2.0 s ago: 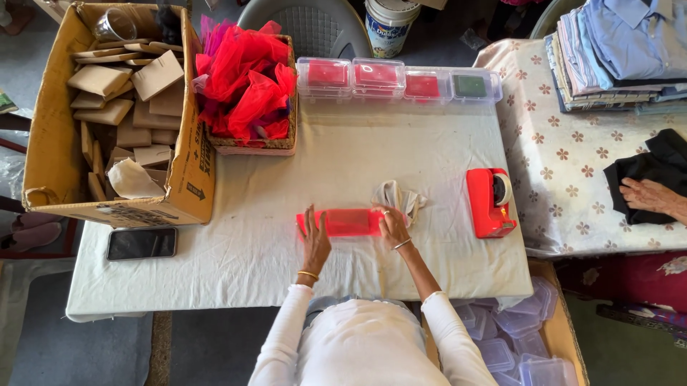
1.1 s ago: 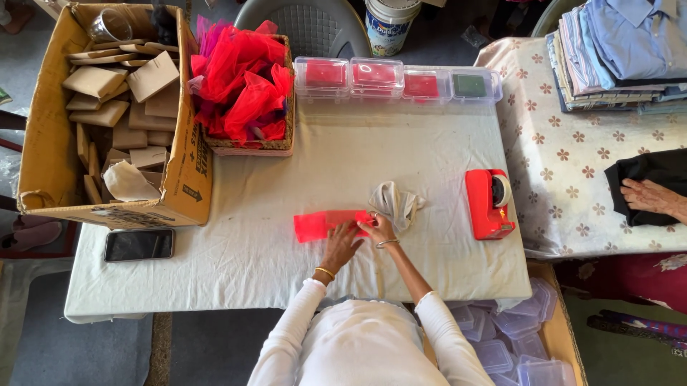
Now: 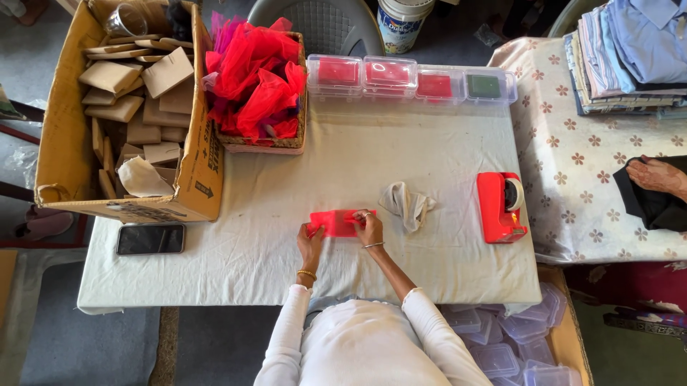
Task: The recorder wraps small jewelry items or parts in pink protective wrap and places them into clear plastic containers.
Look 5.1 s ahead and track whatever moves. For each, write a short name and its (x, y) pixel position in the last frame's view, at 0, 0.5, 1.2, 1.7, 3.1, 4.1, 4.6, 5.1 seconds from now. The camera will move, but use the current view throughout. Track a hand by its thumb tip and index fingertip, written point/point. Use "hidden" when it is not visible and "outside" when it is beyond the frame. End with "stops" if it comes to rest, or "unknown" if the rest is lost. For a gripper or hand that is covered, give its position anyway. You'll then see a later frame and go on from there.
red mesh-wrapped card: (341, 223) (354, 220) (355, 219) (353, 223) (319, 202) (276, 216) stops
clear hinged plastic container: hidden hidden hidden hidden hidden hidden (417, 212) (481, 260)
left hand: (322, 225)/(317, 226) (358, 234)/(353, 221) (356, 223)/(358, 213) (343, 225)/(337, 205) (328, 227)/(335, 236) (239, 258)/(241, 258) (234, 277)/(236, 275) (268, 247)/(268, 246)
right hand: (353, 221)/(355, 213) (363, 216)/(367, 209) (366, 221)/(365, 215) (358, 244)/(356, 223) (324, 199)/(332, 199) (365, 241)/(370, 226) (413, 206)/(398, 218) (469, 239)/(448, 229)

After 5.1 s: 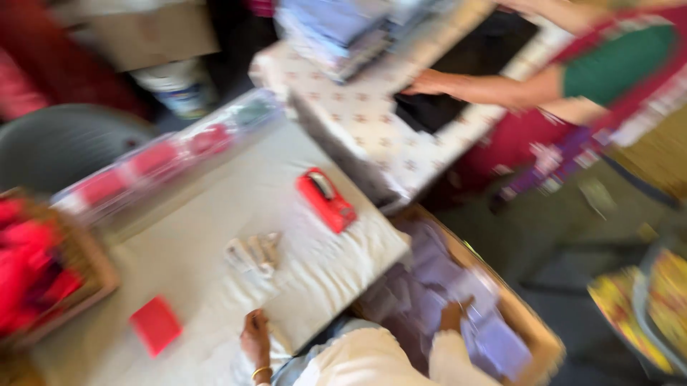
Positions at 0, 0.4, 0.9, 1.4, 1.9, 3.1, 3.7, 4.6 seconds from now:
clear hinged plastic container: (472, 295) (587, 325) (321, 293) (303, 291) (307, 282) (328, 259) (329, 259) (292, 257)
off-white wiping cloth: (253, 254) (253, 254) (253, 254) (253, 254) (253, 254) (334, 269) (278, 280) (292, 281)
left hand: (260, 312)/(260, 311) (341, 305)/(336, 295) (338, 316)/(308, 273) (299, 297)/(296, 278) (289, 295)/(293, 276) (337, 289)/(346, 295) (322, 301)/(312, 287) outside
right hand: (454, 274)/(434, 269) (558, 352)/(544, 335) (333, 297)/(342, 286) (321, 307)/(329, 284) (338, 282)/(339, 282) (385, 255)/(386, 248) (323, 278)/(327, 276) (328, 278)/(334, 276)

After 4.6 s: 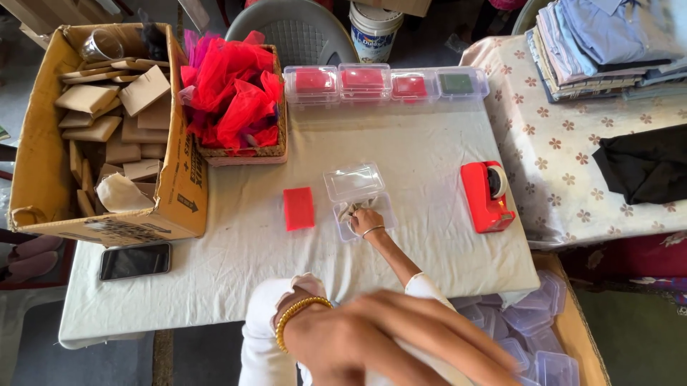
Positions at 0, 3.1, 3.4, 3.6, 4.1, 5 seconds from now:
clear hinged plastic container: (360, 202) (360, 202) (360, 202) (360, 202) (349, 193) (350, 190)
off-white wiping cloth: (355, 208) (369, 193) (362, 197) (378, 193) (367, 198) (366, 194)
right hand: (352, 220)/(357, 219) (356, 207)/(363, 201) (358, 208)/(364, 206) (359, 205)/(366, 202) (370, 198)/(370, 193) (347, 208)/(355, 194)

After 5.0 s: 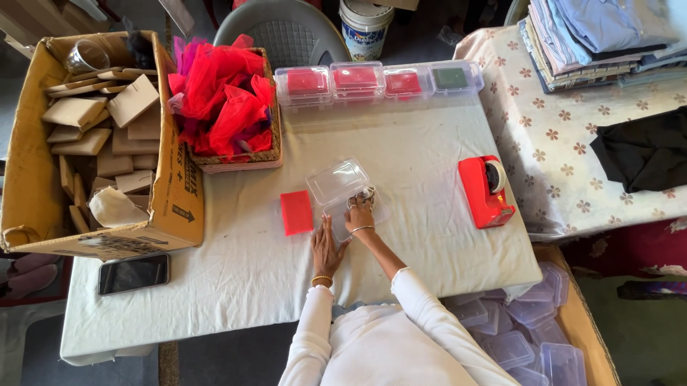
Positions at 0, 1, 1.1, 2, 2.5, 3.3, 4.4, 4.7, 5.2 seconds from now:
off-white wiping cloth: (364, 197) (347, 221) (344, 224) (365, 213) (341, 223) (345, 221) (337, 213) (371, 202) (345, 214)
left hand: (350, 239)/(328, 215) (339, 237)/(328, 218) (336, 237)/(325, 217) (345, 238)/(324, 219) (336, 236)/(324, 217) (345, 241)/(328, 218) stops
right hand: (346, 212)/(353, 198) (329, 238)/(336, 235) (334, 239)/(338, 232) (361, 235)/(361, 226) (328, 240)/(334, 234) (344, 233)/(345, 227) (336, 218)/(333, 211) (372, 209)/(372, 207) (336, 230)/(333, 221)

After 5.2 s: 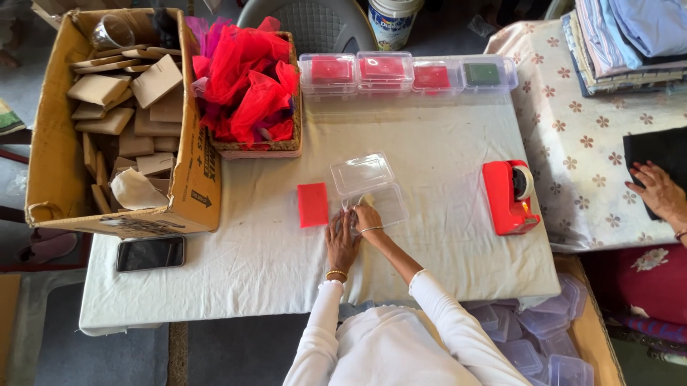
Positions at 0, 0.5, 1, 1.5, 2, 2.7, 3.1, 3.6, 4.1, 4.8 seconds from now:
off-white wiping cloth: (362, 203) (388, 197) (354, 208) (368, 193) (374, 213) (357, 218) (353, 201) (378, 210) (365, 213) (392, 187)
left hand: (362, 230)/(346, 208) (363, 231)/(347, 208) (362, 231)/(345, 208) (362, 230)/(347, 206) (365, 230)/(345, 207) (366, 230)/(344, 207) (367, 229)/(346, 206) (365, 229)/(351, 210) (357, 229)/(351, 209) (362, 229)/(357, 224)
right hand: (352, 218)/(349, 209) (385, 202)/(387, 201) (356, 209)/(351, 205) (357, 206)/(361, 192) (366, 220)/(373, 217) (350, 208)/(360, 217) (353, 193)/(349, 196) (367, 230)/(373, 219) (346, 233)/(355, 224) (382, 213)/(395, 199)

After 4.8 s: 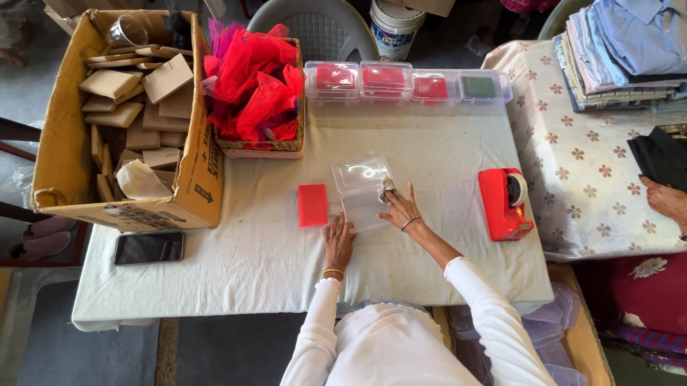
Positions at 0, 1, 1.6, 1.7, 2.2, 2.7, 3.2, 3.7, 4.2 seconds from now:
off-white wiping cloth: (385, 192) (346, 202) (365, 198) (353, 202) (376, 195) (392, 214) (361, 205) (382, 198) (355, 202)
right hand: (375, 216)/(389, 204) (348, 191)/(349, 194) (362, 189)/(360, 191) (333, 207)/(346, 193) (367, 218)/(370, 201) (365, 220)/(379, 226) (362, 218)/(356, 212) (375, 205)/(380, 196) (344, 210)/(346, 200)

